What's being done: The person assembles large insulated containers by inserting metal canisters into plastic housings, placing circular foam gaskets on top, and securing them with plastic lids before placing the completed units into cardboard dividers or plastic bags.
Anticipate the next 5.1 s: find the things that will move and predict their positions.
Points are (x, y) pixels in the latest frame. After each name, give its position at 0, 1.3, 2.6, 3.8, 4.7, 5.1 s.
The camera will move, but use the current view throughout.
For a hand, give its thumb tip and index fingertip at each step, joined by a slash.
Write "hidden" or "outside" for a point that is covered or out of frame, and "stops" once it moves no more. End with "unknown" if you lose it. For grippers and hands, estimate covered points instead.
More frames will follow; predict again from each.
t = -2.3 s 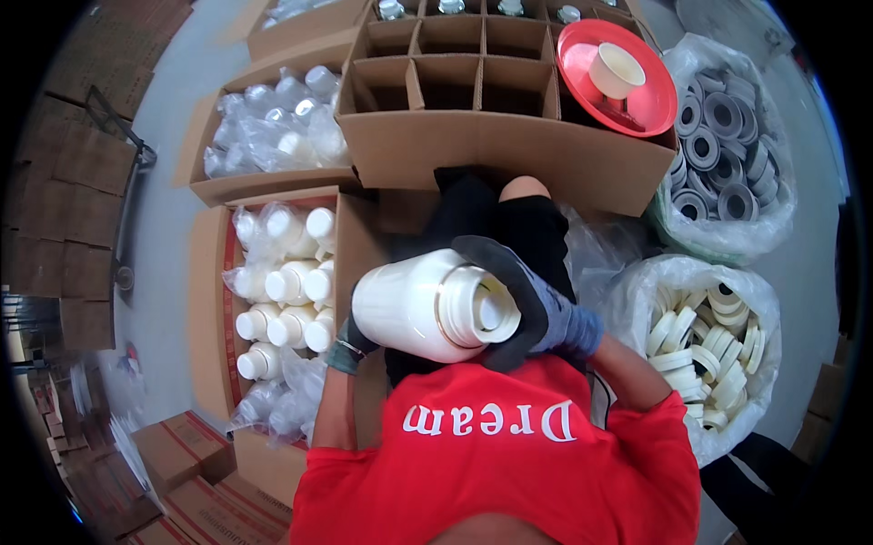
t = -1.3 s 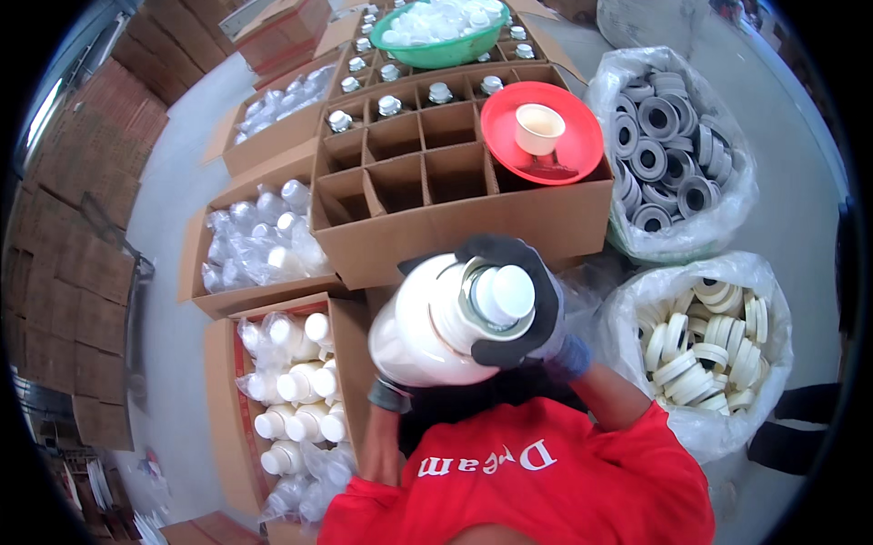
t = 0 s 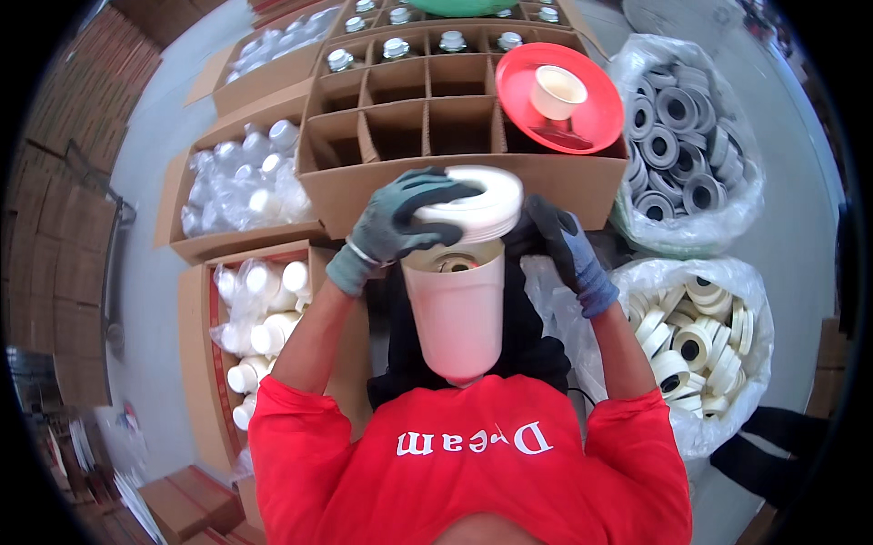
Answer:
cream thermos jug housing: (454, 311) (508, 346) (509, 307) (492, 304) (390, 245) (382, 231)
cream round thermos base: (467, 203) (581, 324) (587, 308) (554, 256) (317, 198) (300, 226)
cream cup lid: (558, 91) (558, 91) (558, 91) (558, 91) (561, 90) (500, 220)
left hand: (458, 240)/(468, 191) (459, 310)/(465, 308) (461, 297)/(472, 277) (434, 300)/(438, 283) (336, 278)/(343, 297) (348, 267)/(353, 302)
right hand: (534, 208)/(514, 219) (582, 302)/(564, 276) (573, 273)/(561, 257) (561, 280)/(539, 205) (558, 106)/(577, 92) (528, 258)/(517, 216)

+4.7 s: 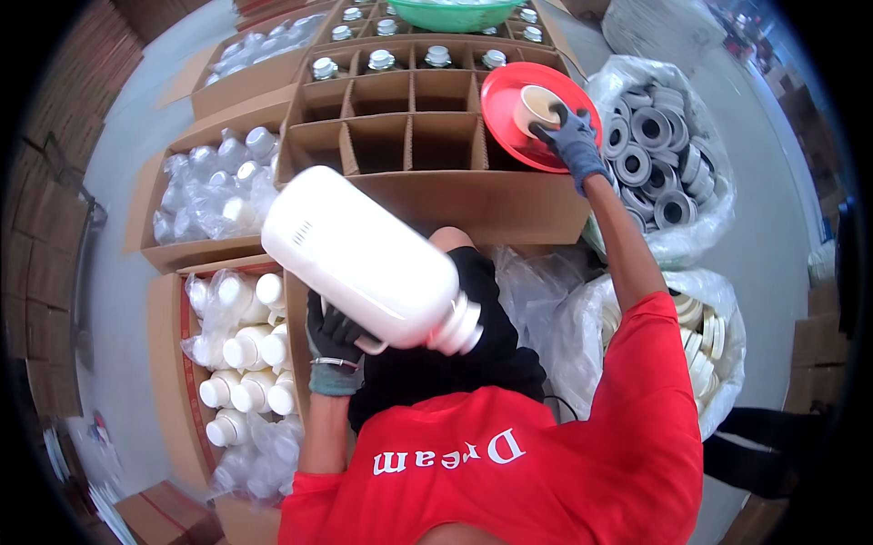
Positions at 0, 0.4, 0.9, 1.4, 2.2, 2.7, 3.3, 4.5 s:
cream thermos jug housing: (366, 259) (356, 244) (396, 268) (447, 343) (424, 348) stops
cream round thermos base: (295, 208) (276, 237) (325, 281) hidden hidden hidden hidden hidden
cream cup lid: (539, 109) (478, 235) (470, 248) (461, 263) (408, 259) (397, 264) stops
clear plastic bag: hidden hidden hidden (528, 288) (514, 305) (528, 281) (493, 213) (432, 331)
left hand: (311, 291)/(320, 311) (324, 281)/(330, 316) (361, 307)/(368, 282) (409, 342)/(396, 304) (399, 248)/(411, 228) (500, 244)/(483, 241) (469, 205)/(467, 184) (356, 391)/(366, 379)
right hand: (535, 125)/(554, 111) (504, 272)/(495, 231) (483, 252)/(482, 220) (444, 235)/(461, 237) (497, 300)/(513, 292) (524, 265)/(519, 254) (460, 250)/(461, 221) (508, 407)/(497, 394)

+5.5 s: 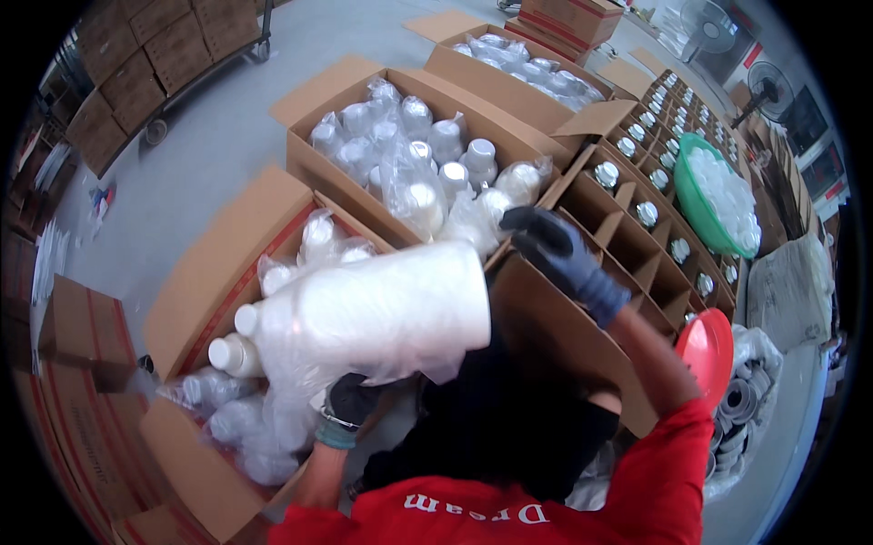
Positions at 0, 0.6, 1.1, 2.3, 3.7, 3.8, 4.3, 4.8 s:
cream thermos jug housing: (389, 307) (394, 155) (380, 158) (460, 183) stops
cream cup lid: (282, 331) (360, 162) (338, 171) hidden hidden hidden hidden hidden
clear plastic bag: (368, 320) (378, 185) (361, 191) (454, 187) stops
gray thermos jug housing: hidden (454, 184) (460, 184) (613, 385) (559, 443) (561, 442) (541, 458) (541, 458)
gray cup lid: hidden (452, 169) (466, 156) (641, 473) (700, 391) stops
silver vacuum liner: (606, 174) (606, 174) (606, 174) (606, 174) (600, 173) (601, 177) (705, 261) (626, 357)
left hand: (364, 372)/(380, 351) (405, 209)/(409, 199) (397, 218)/(397, 209) (531, 297)/(541, 288) (577, 415)/(597, 404) (579, 409)/(601, 398) (594, 270)/(611, 260) (574, 278)/(595, 272)
right hand: (515, 245)/(509, 229) (479, 241)/(486, 234) (464, 205)/(470, 207) (639, 485)/(650, 443) (588, 176)/(598, 159) (592, 180)/(601, 164) (722, 281)/(744, 260) (611, 446)/(660, 414)

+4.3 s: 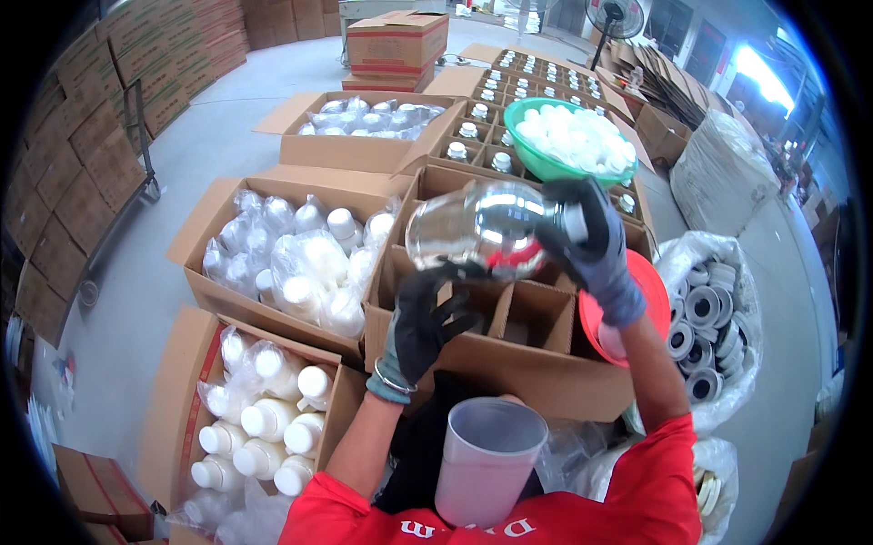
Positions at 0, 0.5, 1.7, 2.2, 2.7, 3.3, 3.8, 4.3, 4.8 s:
gray thermos jug housing: (487, 461) (487, 461) (438, 485) (467, 449) (446, 438) (472, 486) (484, 481) (508, 500) (497, 512)
silver vacuum liner: (484, 229) (475, 356) (472, 473) (529, 421) (533, 484) (462, 470) (486, 460) (516, 471) hidden
gray round thermos base: hidden hidden hidden hidden hidden hidden (691, 377) (534, 414) (506, 463)
left hand: (405, 293)/(430, 273) (386, 310)/(421, 291) (417, 481)/(418, 445) (434, 471)/(430, 451) (442, 415)/(433, 393) (487, 456)/(480, 440) (506, 431)/(492, 419) (510, 449)/(540, 407) (490, 498)/(515, 448)
right hand: (530, 231)/(547, 195) (520, 437)/(547, 389) outside/(494, 476) (531, 504)/(573, 425) (502, 508)/(538, 459) (652, 387)/(665, 371) (687, 392)/(692, 383) (587, 408)/(569, 408) (521, 436)/(507, 423)

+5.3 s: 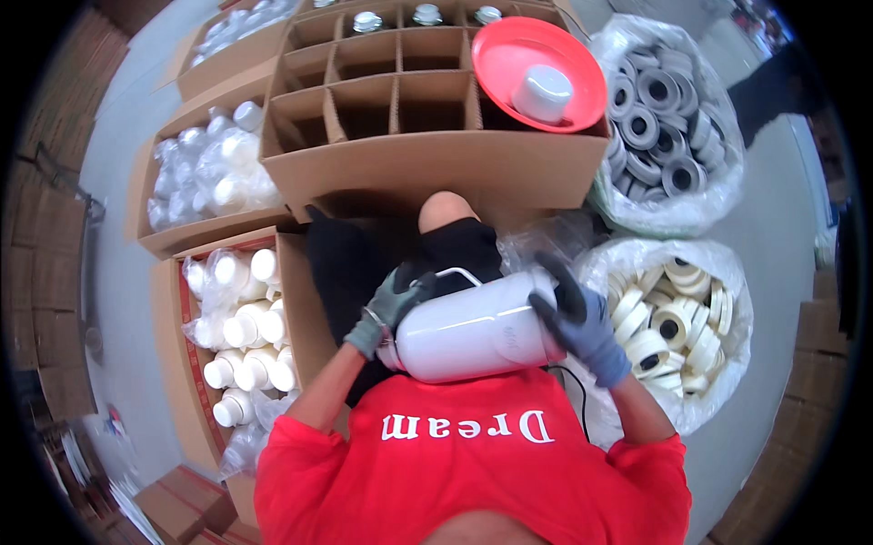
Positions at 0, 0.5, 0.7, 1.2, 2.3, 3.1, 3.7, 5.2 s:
gray thermos jug housing: (471, 331) (487, 293) (485, 276) (474, 290) (482, 276) (386, 229) (367, 178) (435, 319)
gray cup lid: (542, 93) (542, 93) (542, 93) (542, 93) (542, 93) (539, 91) (501, 224) (422, 231)
gray round thermos base: (552, 316) (571, 281) (573, 282) (553, 254) (558, 242) (330, 159) (271, 151) hidden
left hand: (425, 287)/(422, 270) (435, 283)/(446, 262) (452, 288)/(464, 267) (420, 277)/(429, 259) (416, 266)/(421, 249) (324, 249)/(341, 251) (337, 222)/(344, 249) (402, 203)/(401, 175)
right hand: (531, 307)/(534, 276) (567, 253)/(546, 230) (561, 243)/(538, 238) (566, 224)/(539, 214) (557, 249)/(530, 196) (532, 108)/(526, 62) (533, 220)/(502, 204) (462, 201)/(461, 197)

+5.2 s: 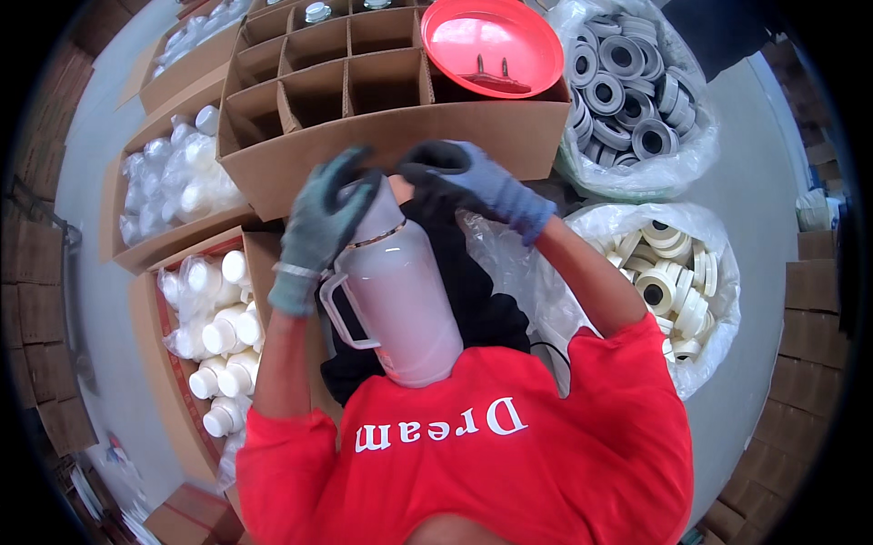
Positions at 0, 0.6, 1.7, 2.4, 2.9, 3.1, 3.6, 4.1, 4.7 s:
gray thermos jug housing: (400, 302) (396, 312) (396, 312) (396, 312) (396, 312) (396, 312) (331, 348) (255, 439) (274, 426)
gray cup lid: (372, 211) (362, 219) (362, 219) (362, 219) (362, 219) (362, 219) (237, 381) (238, 450) (258, 413)
clear plastic bag: (498, 252) (492, 223) (462, 159) (379, 165) (408, 266) (408, 276) (319, 351) (254, 441) (268, 431)
left hand: (352, 187)/(350, 158) (437, 164)/(422, 178) (391, 133)/(363, 79) (319, 274)/(316, 243) (361, 358)/(356, 346) (322, 341)/(325, 315) (307, 395)/(311, 377) (279, 450)/(272, 457) (218, 415)/(203, 417)
right hand: (414, 177)/(415, 174) (485, 244)/(494, 236) (417, 244)/(412, 223) (450, 247)/(443, 230) (500, 355)/(486, 345) (512, 366)/(490, 357) (407, 331)/(399, 321) (317, 359)/(283, 346) (346, 312)/(317, 301)

